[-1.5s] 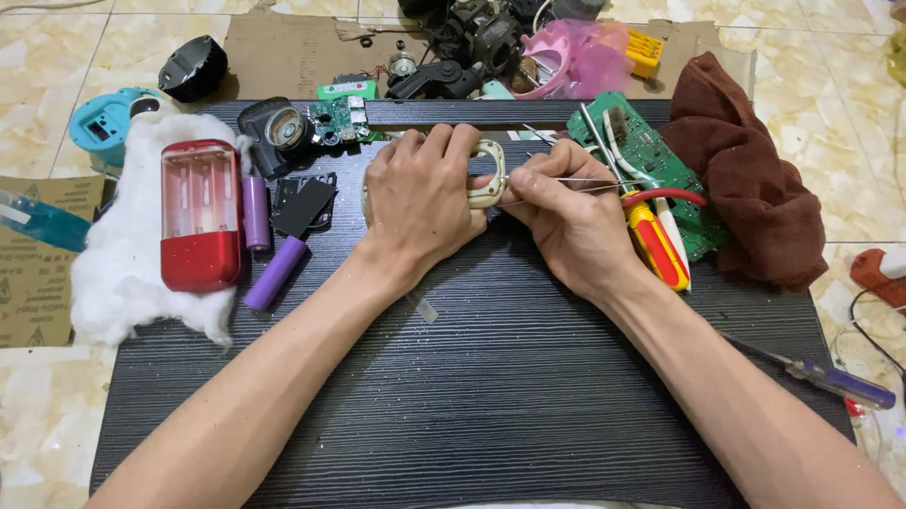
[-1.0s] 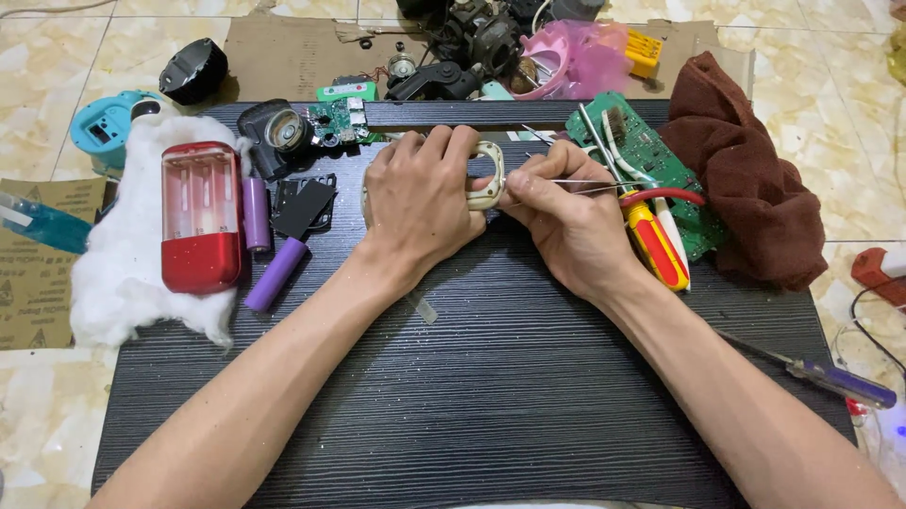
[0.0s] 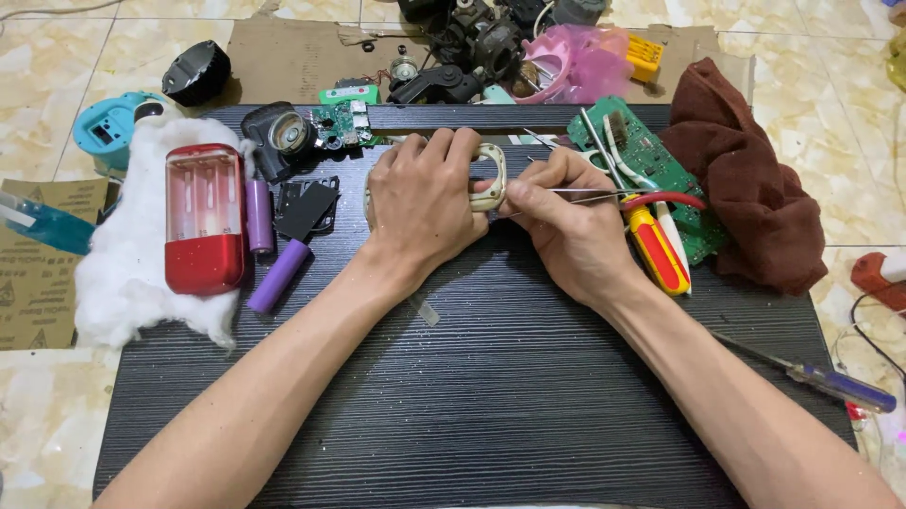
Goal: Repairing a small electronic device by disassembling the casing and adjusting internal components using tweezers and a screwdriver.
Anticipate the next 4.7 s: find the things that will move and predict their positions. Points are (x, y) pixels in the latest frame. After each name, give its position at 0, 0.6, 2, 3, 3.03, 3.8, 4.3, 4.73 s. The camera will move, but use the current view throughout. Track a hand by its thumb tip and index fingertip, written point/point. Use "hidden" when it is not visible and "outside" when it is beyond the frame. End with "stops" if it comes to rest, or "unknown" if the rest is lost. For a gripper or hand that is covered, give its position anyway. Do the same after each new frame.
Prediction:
beige plastic device faceplate: (487, 181) (487, 182) (486, 183) (463, 192) (463, 193) (449, 149) (437, 148) (437, 149)
left hand: (488, 177)/(469, 156) (491, 176)/(468, 157) (486, 180)/(471, 155) (475, 183)/(493, 166) (473, 181)/(492, 165) (449, 166)/(385, 123) (367, 99)/(487, 125) (374, 98)/(456, 100)
right hand: (512, 184)/(536, 190) (510, 185)/(536, 190) (521, 167)/(542, 176) (501, 183)/(526, 192) (501, 185)/(528, 192) (521, 177)/(549, 182) (484, 203)/(513, 205) (505, 189)/(527, 200)

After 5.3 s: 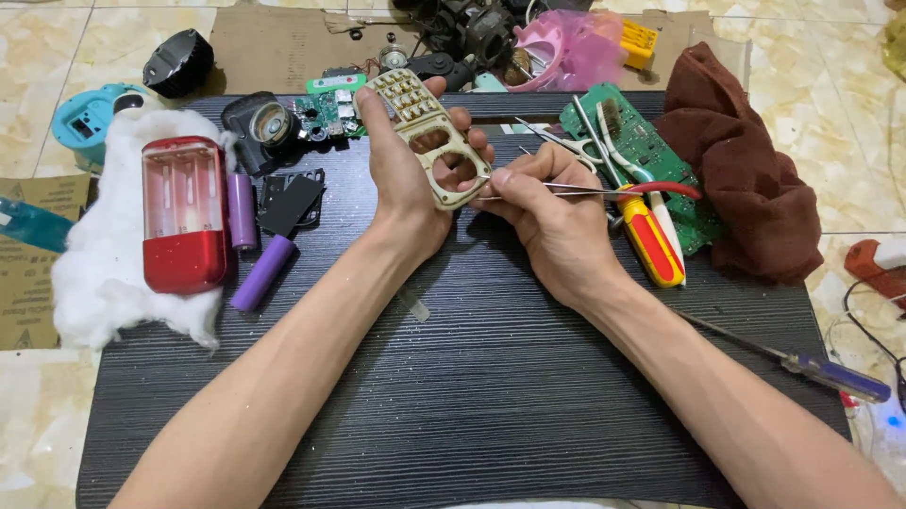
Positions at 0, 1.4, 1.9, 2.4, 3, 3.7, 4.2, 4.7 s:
beige plastic device faceplate: (426, 137) (427, 138) (433, 137) (443, 144) (448, 150) (454, 146) (464, 145) (450, 155)
metal tweezers: (549, 189) (547, 191) (552, 185) (546, 202) (538, 207) (541, 214) (531, 193) (543, 187)
left hand: (357, 93)/(441, 84) (359, 90)/(448, 85) (369, 77)/(462, 88) (429, 69)/(477, 97) (449, 87)/(465, 59) (459, 100)/(492, 80) (455, 81)/(519, 138) (471, 104)/(484, 136)
right hand: (498, 176)/(521, 190) (499, 174)/(524, 187) (506, 171)/(532, 181) (484, 196)/(505, 200) (463, 207)/(490, 208) (464, 196)/(481, 193) (486, 166)/(469, 156) (451, 198)/(452, 175)

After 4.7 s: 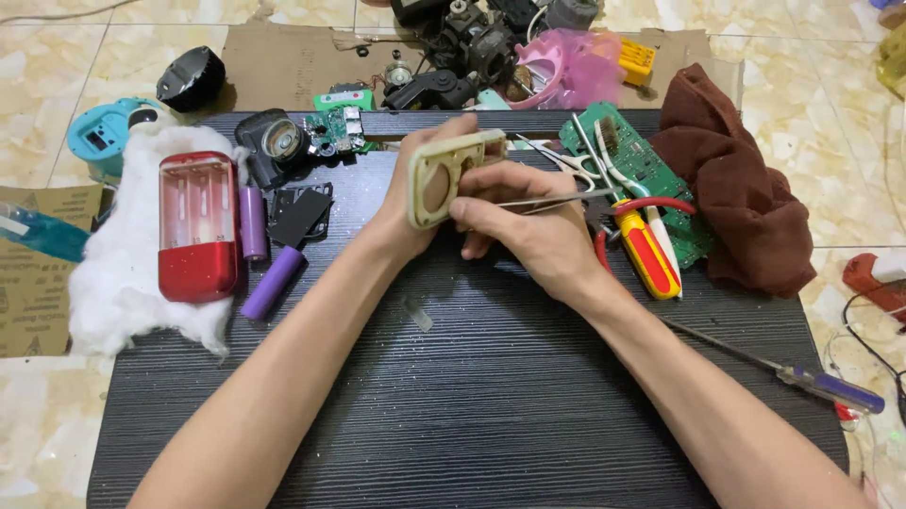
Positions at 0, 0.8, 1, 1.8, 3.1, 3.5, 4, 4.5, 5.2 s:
beige plastic device faceplate: (453, 170) (501, 153) (496, 149) (464, 147) (452, 146) (455, 142) (451, 145) (450, 144) (440, 144)
metal tweezers: (541, 201) (542, 195) (537, 192) (553, 193) (541, 174) (539, 178) (536, 182) (537, 184) (531, 181)
left hand: (473, 122)/(485, 151) (491, 247)/(518, 112) (491, 224)/(516, 97) (479, 184)/(498, 152) (476, 199)/(493, 121) (477, 189)/(490, 141) (470, 190)/(479, 144) (479, 186)/(484, 143) (476, 177)/(477, 142)
right hand: (454, 211)/(455, 189) (493, 158)/(489, 166) (498, 155)/(505, 173) (480, 175)/(507, 173) (470, 158)/(501, 163) (469, 165)/(508, 167) (465, 169)/(503, 175) (462, 166)/(500, 176) (459, 167)/(491, 174)

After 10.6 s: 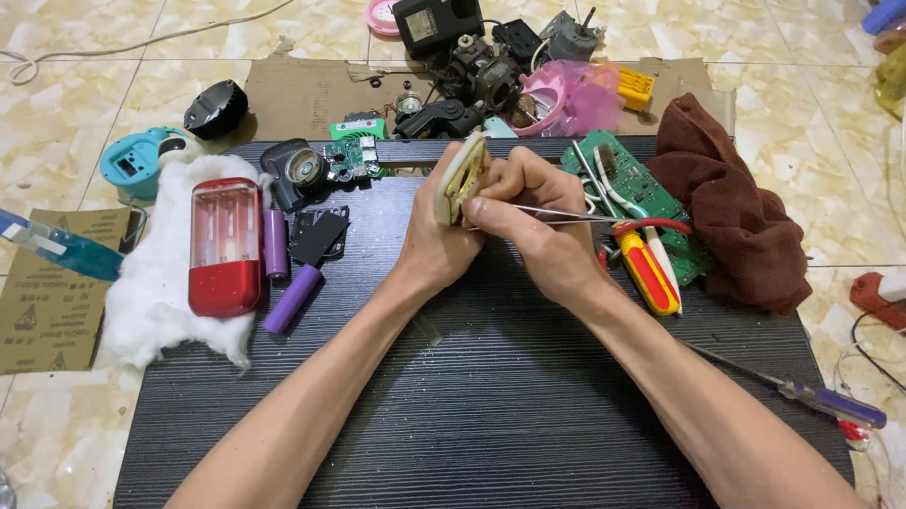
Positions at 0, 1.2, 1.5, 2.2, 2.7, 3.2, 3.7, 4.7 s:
right hand: (467, 203)/(490, 210) (468, 198)/(493, 205) (470, 191)/(494, 199) (474, 183)/(498, 192) (466, 191)/(495, 196) (474, 185)/(498, 192) (476, 181)/(502, 190) (469, 192)/(497, 195)

